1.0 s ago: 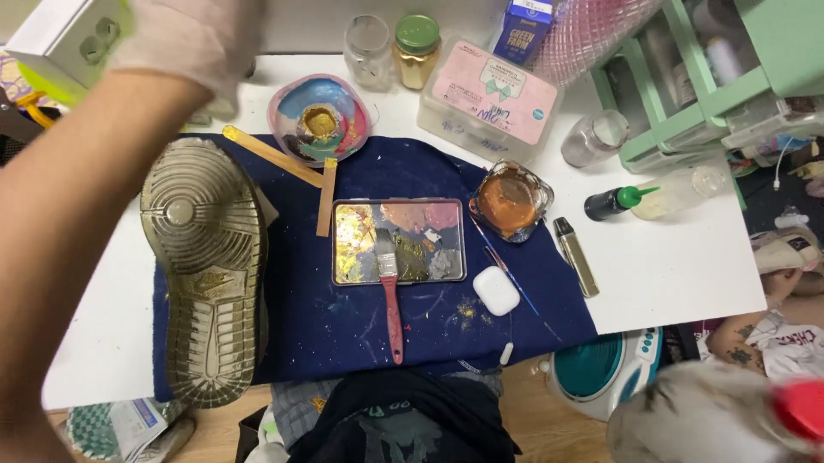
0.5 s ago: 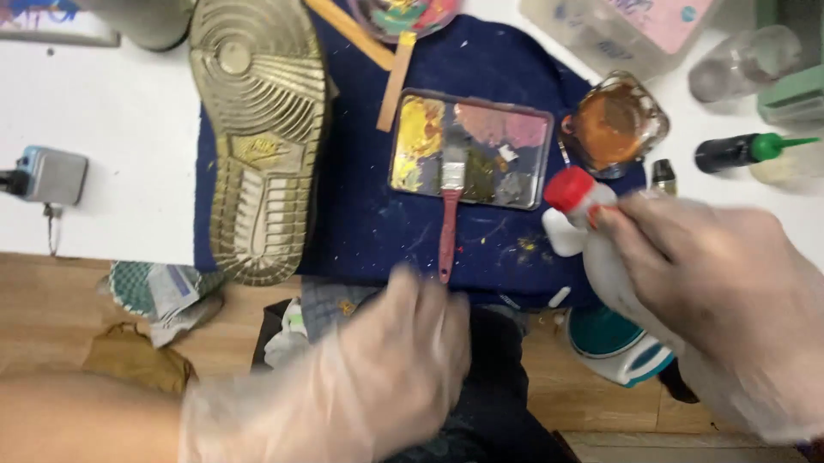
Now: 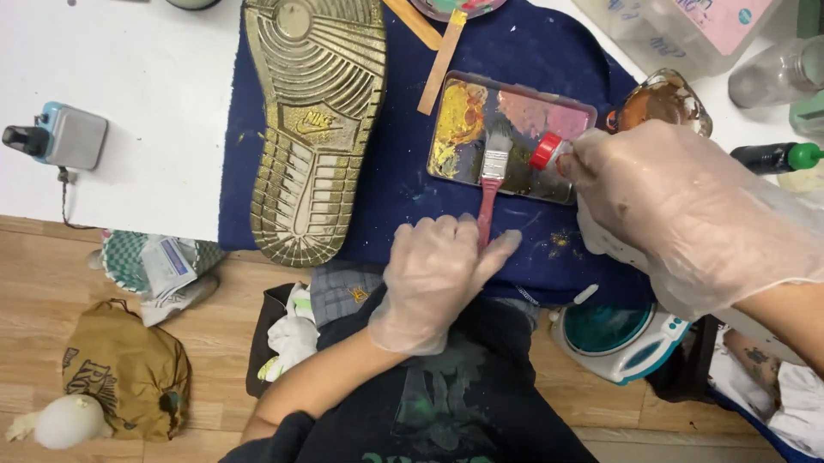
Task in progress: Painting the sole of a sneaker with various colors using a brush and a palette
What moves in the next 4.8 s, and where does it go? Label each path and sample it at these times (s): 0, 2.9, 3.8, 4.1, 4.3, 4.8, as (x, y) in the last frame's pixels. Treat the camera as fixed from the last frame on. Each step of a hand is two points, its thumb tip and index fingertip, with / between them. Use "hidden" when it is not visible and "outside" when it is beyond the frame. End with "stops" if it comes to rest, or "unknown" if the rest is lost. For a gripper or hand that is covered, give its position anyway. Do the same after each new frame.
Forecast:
red-handled flat paintbrush: (489, 193) (534, 214) (590, 165) (606, 157) (578, 166) (585, 168)
large translucent bottle with red cap: (631, 225) (783, 278) stops
left hand: (518, 230)/(463, 253) (514, 258)/(494, 261) (478, 257)/(464, 246) (451, 187)/(455, 165) (448, 186)/(451, 164) (445, 185)/(446, 160)

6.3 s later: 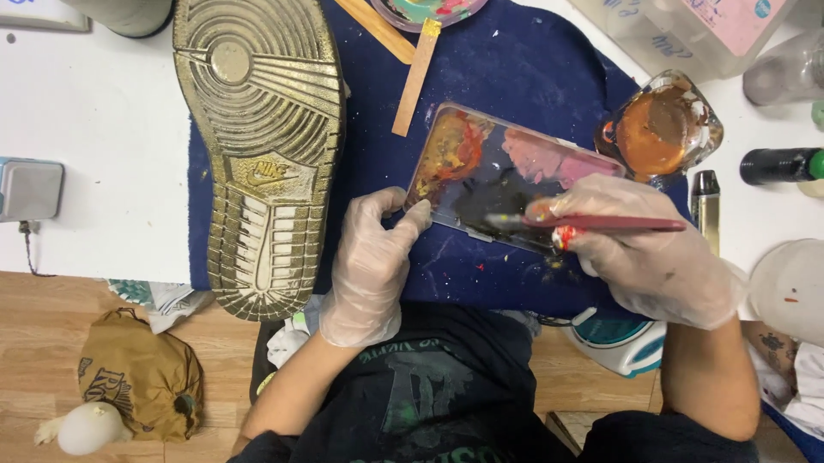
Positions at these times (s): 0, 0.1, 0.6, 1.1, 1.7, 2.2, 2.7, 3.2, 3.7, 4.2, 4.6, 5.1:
red-handled flat paintbrush: (582, 224) (556, 228) (574, 223) (564, 226) (568, 221) (583, 199) (595, 213) (560, 218) (533, 218) (562, 225) (554, 263) (563, 244)
left hand: (423, 208)/(409, 199) (421, 209)/(410, 202) (436, 197)/(432, 181) (415, 213)/(414, 198) (428, 206)/(418, 190) (427, 206)/(419, 201) (425, 208)/(413, 193) (432, 205)/(418, 226) (429, 207)/(419, 213) (436, 206)/(422, 228) (430, 208)/(419, 231) (428, 209)/(416, 197)
right hand: (557, 242)/(523, 215) (547, 241)/(515, 216) (547, 243)/(532, 224) (538, 237)/(529, 214) (556, 235)/(538, 220) (550, 220)/(522, 197) (564, 227)/(539, 201) (548, 227)/(524, 205) (520, 231)/(501, 208) (539, 238)/(525, 213) (550, 257)/(528, 243) (558, 264)/(541, 254)

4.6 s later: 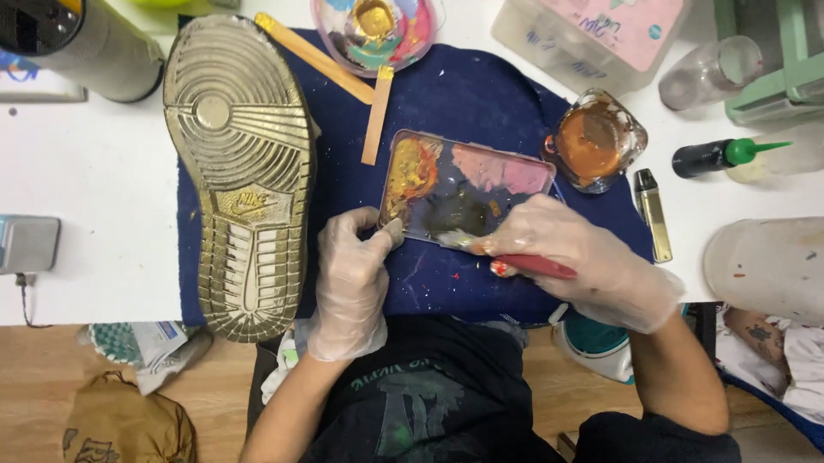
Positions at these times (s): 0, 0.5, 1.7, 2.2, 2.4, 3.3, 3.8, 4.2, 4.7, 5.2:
red-handled flat paintbrush: (506, 255) (515, 240) (549, 224) (549, 200) (507, 209) (518, 212) (500, 216) (566, 191) (465, 220) (530, 221)
rectangular plastic paint palette: (466, 192) (465, 192) (462, 190) (464, 193) (463, 195) (463, 193) (465, 194) (457, 211) (468, 220) (468, 220)
left hand: (399, 224)/(391, 246) (398, 226)/(387, 218) (396, 225)/(385, 216) (401, 221)/(399, 228) (404, 217)/(404, 227) (398, 225)/(383, 216) (398, 225)/(388, 222) (397, 247)/(392, 241) (313, 386)/(255, 388) (326, 277)/(193, 278)
right hand: (503, 250)/(481, 240) (514, 258)/(498, 251) (538, 245)/(524, 232) (530, 219)/(509, 196) (495, 221)/(482, 209) (504, 217)/(491, 200) (488, 228)/(475, 210) (579, 183)/(586, 167) (457, 221)/(489, 187) (522, 220)/(543, 195)

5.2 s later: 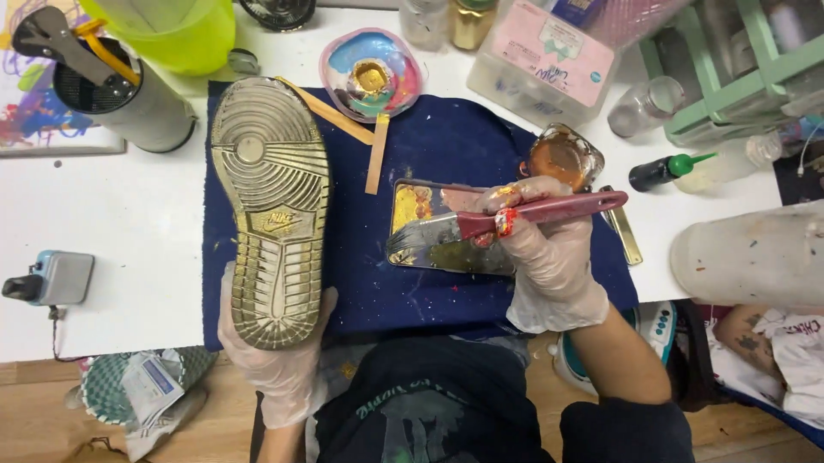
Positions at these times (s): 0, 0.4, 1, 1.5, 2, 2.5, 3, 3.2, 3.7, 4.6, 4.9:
painted sneaker with gold sole: (273, 212) (323, 265) (368, 279) (374, 282) (373, 287) (374, 286) (377, 285) (377, 284) (379, 282) (375, 284) (382, 279)
red-handled flat paintbrush: (509, 220) (551, 211) (491, 240) (533, 299) (490, 301) (498, 289) (502, 295) (538, 270) (531, 209) (533, 290) (499, 292)
left hand: (337, 291)/(223, 292) (276, 345)/(245, 320) (299, 343)/(287, 310) (309, 335)/(305, 312) (321, 346)/(317, 310) (326, 320)/(301, 307) (324, 323)/(305, 304) (333, 335)/(312, 305) (318, 318)/(310, 303) (326, 329)/(303, 303) (320, 321)/(314, 299)
right hand: (502, 219)/(517, 198) (536, 213)/(548, 193) (490, 243)/(500, 220) (498, 294)/(513, 296) (468, 321)/(444, 279) (476, 306)/(485, 278) (466, 302)/(484, 291) (484, 286)/(494, 273) (496, 232)/(503, 207) (483, 286)/(477, 274) (466, 299)/(470, 294)

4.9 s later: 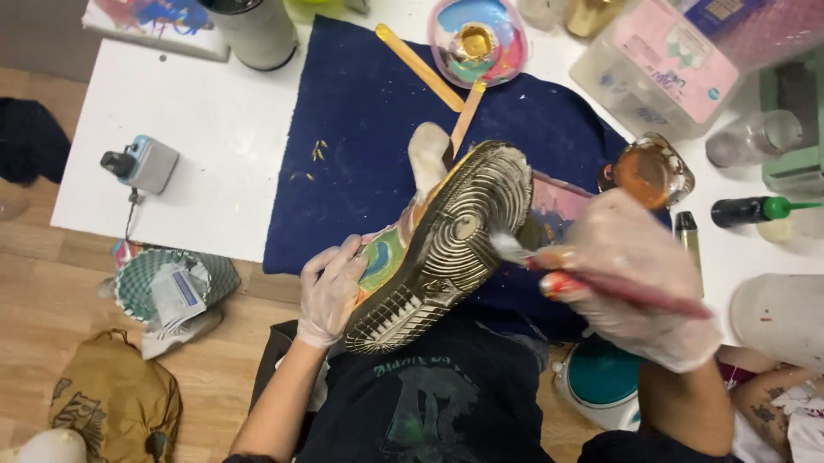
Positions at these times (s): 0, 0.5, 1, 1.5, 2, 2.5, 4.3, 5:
red-handled flat paintbrush: (595, 279) (613, 199) (586, 235) (540, 309) (564, 315) (546, 336) (544, 313) (541, 330)
left hand: (363, 273)/(363, 250) (351, 281)/(362, 254) (349, 286)/(364, 257) (354, 280)/(362, 253) (356, 275)/(361, 250) (356, 276)/(359, 249) (361, 274)/(361, 250) (363, 278)/(362, 250)
right hand: (562, 276)/(555, 275) (560, 225)/(552, 204) (580, 207)/(578, 211) (504, 293)/(503, 287) (546, 303)/(544, 297) (522, 324)/(508, 285) (531, 260)/(525, 283) (524, 296)/(530, 301)

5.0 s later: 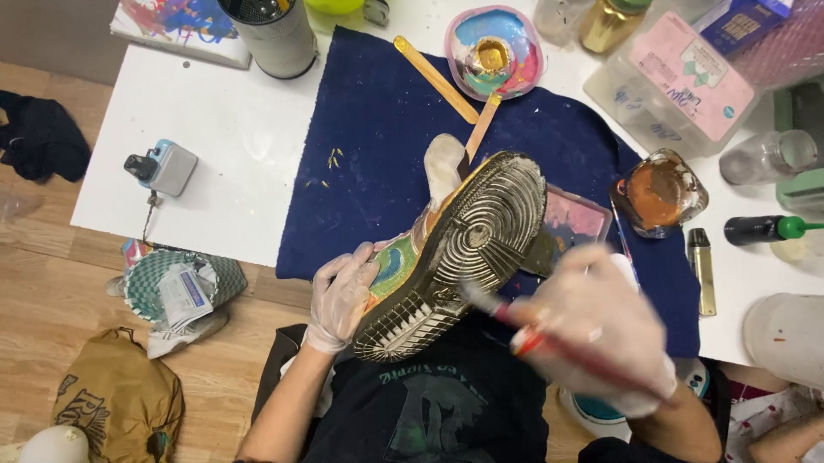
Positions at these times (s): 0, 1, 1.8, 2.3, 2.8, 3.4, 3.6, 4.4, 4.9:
painted sneaker with gold sole: (448, 255) (453, 251) (450, 250) (449, 249) (441, 253) (426, 248) (427, 248) (435, 241) (427, 233)
red-handled flat paintbrush: (556, 341) (548, 331) (598, 273) (585, 305) (553, 338) (553, 323) (670, 237) (604, 326) (573, 264)
left hand: (373, 281)/(373, 253) (377, 285)/(375, 253) (365, 289)/(374, 254) (364, 288)/(375, 254) (348, 303)/(364, 254) (365, 264)/(361, 251) (343, 245)/(357, 244) (366, 266)/(365, 241) (327, 262)/(341, 243)
right hand: (541, 306)/(546, 311) (533, 308)/(530, 306) (559, 271)/(573, 280) (542, 290)/(560, 288) (585, 332)/(584, 340) (534, 319)/(506, 291) (615, 231)/(627, 262) (602, 342)/(556, 286) (571, 282)/(565, 265)

